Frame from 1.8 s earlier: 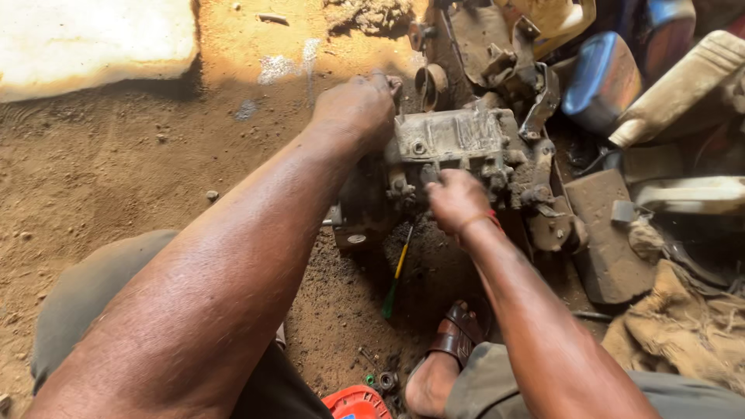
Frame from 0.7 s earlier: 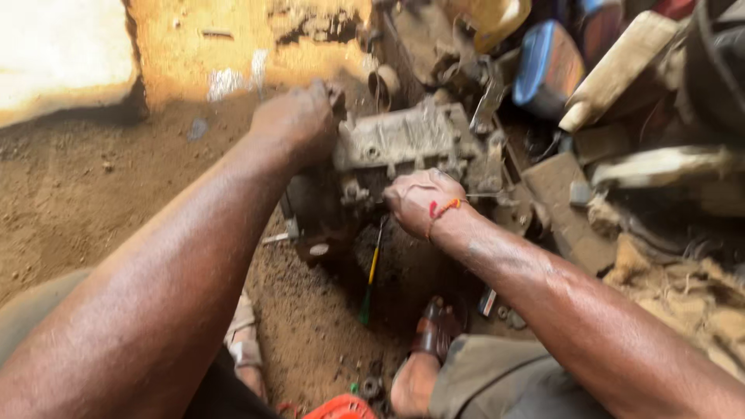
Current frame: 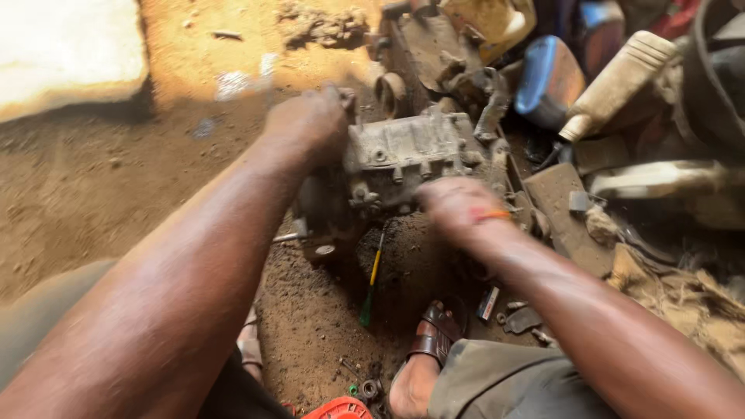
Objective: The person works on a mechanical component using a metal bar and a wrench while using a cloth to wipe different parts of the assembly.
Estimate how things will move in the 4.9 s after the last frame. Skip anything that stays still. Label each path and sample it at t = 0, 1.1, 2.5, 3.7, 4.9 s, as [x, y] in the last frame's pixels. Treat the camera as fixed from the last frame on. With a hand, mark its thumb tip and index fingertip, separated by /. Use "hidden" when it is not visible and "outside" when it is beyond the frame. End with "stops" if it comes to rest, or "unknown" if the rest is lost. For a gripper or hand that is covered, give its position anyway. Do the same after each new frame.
long flat metal bar (hacksaw blade): [512, 221] [531, 207] [551, 233] [527, 227] [521, 229]
left hand: [334, 136]/[319, 120] [452, 180]/[433, 176] [341, 161]/[320, 138] [335, 155]/[321, 139] [330, 148]/[324, 136]
right hand: [427, 192]/[420, 193] [448, 200]/[445, 192] [470, 207]/[471, 191] [446, 203]/[448, 194] [427, 206]/[430, 191]

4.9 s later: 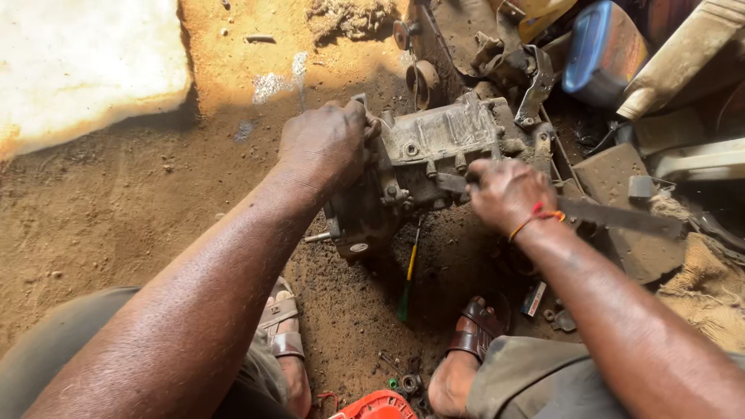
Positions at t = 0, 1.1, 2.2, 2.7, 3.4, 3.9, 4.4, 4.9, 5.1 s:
long flat metal bar (hacksaw blade): [566, 208] [526, 208] [440, 201] [481, 275] [473, 265] [474, 259] [513, 221] [513, 221] [420, 175]
left hand: [353, 131]/[348, 119] [364, 142]/[348, 124] [350, 128]/[341, 123] [354, 135]/[342, 125] [357, 144]/[343, 129] [359, 144]/[340, 131] [363, 146]/[341, 131] stops
right hand: [459, 187]/[463, 170] [455, 185]/[431, 172] [445, 209]/[455, 192] [433, 211]/[432, 215] [426, 211]/[431, 214] [426, 198]/[430, 204] [438, 187]/[443, 203] [443, 184]/[447, 173] [430, 177]/[436, 171]

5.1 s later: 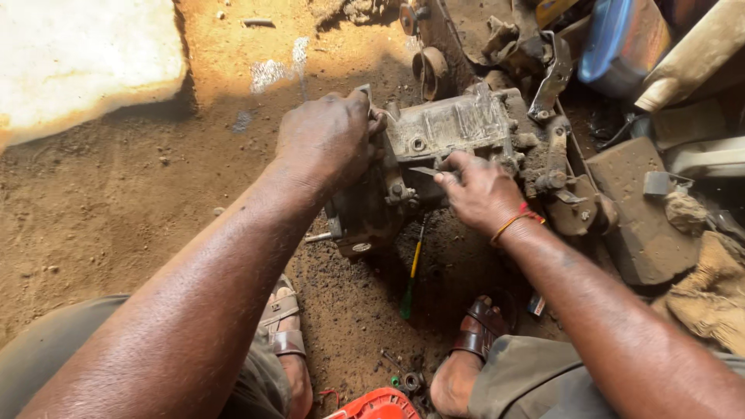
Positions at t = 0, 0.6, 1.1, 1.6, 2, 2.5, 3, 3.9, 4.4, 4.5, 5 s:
long flat metal bar (hacksaw blade): [428, 172] [419, 171] [535, 210] [550, 204] [537, 205] [541, 213] [553, 206] [552, 205] [412, 167] [420, 162] [544, 213]
left hand: [370, 146]/[349, 120] [368, 150]/[344, 124] [370, 147]/[343, 128] [365, 144]/[346, 125] [363, 146]/[345, 116] [366, 141]/[345, 120] [362, 133]/[344, 119] [371, 147]/[351, 120] stops
right hand: [439, 175]/[445, 168] [433, 178]/[434, 177] [434, 181]/[431, 179] [438, 178]/[434, 176] [431, 186]/[430, 180] [446, 174]/[446, 172] [451, 172]/[446, 170] [445, 174]/[445, 172] [438, 170]/[437, 165] [439, 170]/[439, 164] [430, 178]/[424, 171]

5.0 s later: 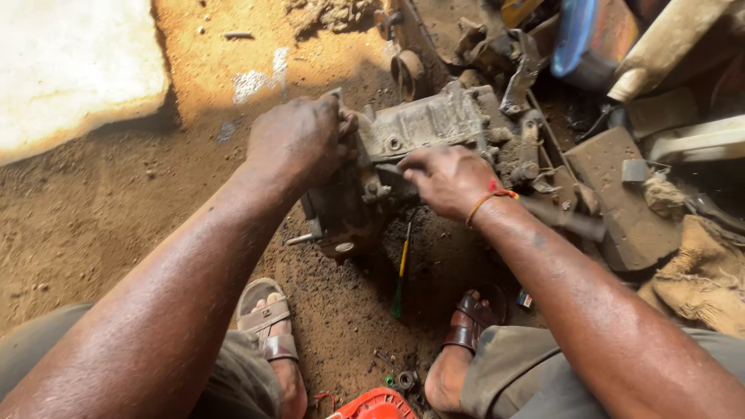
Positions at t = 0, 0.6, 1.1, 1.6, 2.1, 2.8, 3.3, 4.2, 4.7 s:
long flat metal bar (hacksaw blade): [521, 204] [511, 199] [503, 197] [517, 199] [519, 197] [536, 230] [523, 231] [543, 218] [534, 217]
right hand: [409, 176]/[404, 170] [410, 175]/[404, 172] [418, 183]/[411, 182] [424, 191]/[410, 186] [428, 199]/[420, 191] [442, 199]/[446, 202] [445, 195]/[439, 196] [455, 197]/[451, 193] [446, 200]/[446, 201]

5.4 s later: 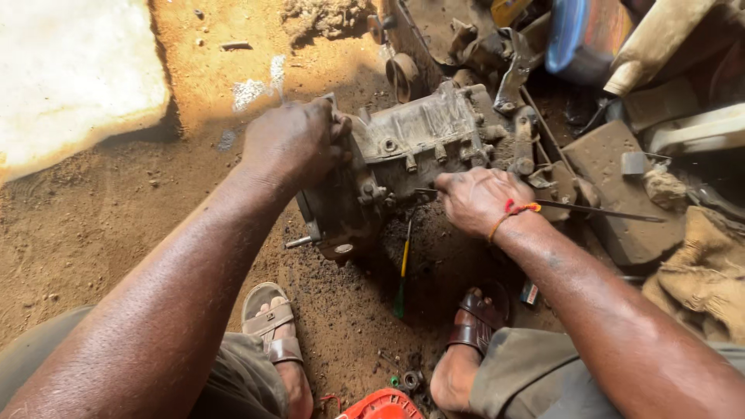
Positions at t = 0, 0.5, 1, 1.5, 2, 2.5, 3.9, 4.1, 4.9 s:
long flat metal bar (hacksaw blade): [542, 204] [541, 214] [525, 210] [554, 197] [543, 215] [475, 168] [484, 148] [468, 152] [457, 186]
right hand: [443, 194]/[437, 190] [440, 196]/[435, 190] [439, 194]/[435, 193] [452, 179]/[453, 177] [443, 188]/[440, 185] [478, 172]/[477, 177] [475, 167]/[480, 172] [475, 166]/[483, 169] [459, 199]/[469, 198]

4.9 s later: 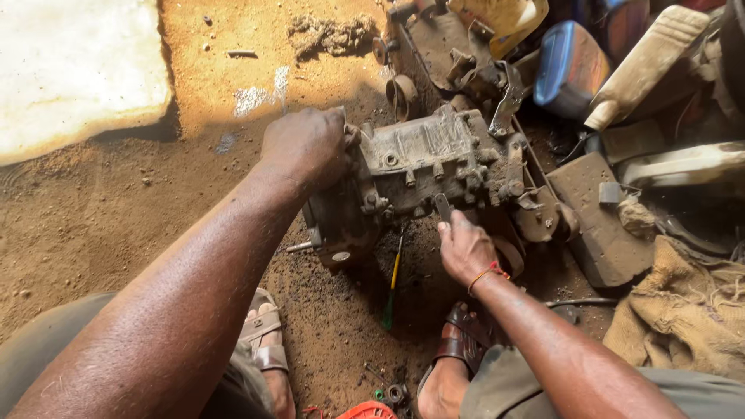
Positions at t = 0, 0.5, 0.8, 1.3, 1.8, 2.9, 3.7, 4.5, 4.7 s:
long flat metal bar (hacksaw blade): [445, 209] [474, 275] [461, 294] [468, 275] [455, 279] [437, 184] [426, 173] [424, 190] [432, 182]
right hand: [446, 221]/[455, 222] [449, 214]/[457, 221] [440, 223]/[434, 236] [446, 206]/[440, 220] [441, 204]/[437, 219] [428, 190]/[438, 197] [432, 187]/[444, 189] [432, 194]/[441, 199] [429, 195]/[439, 201]

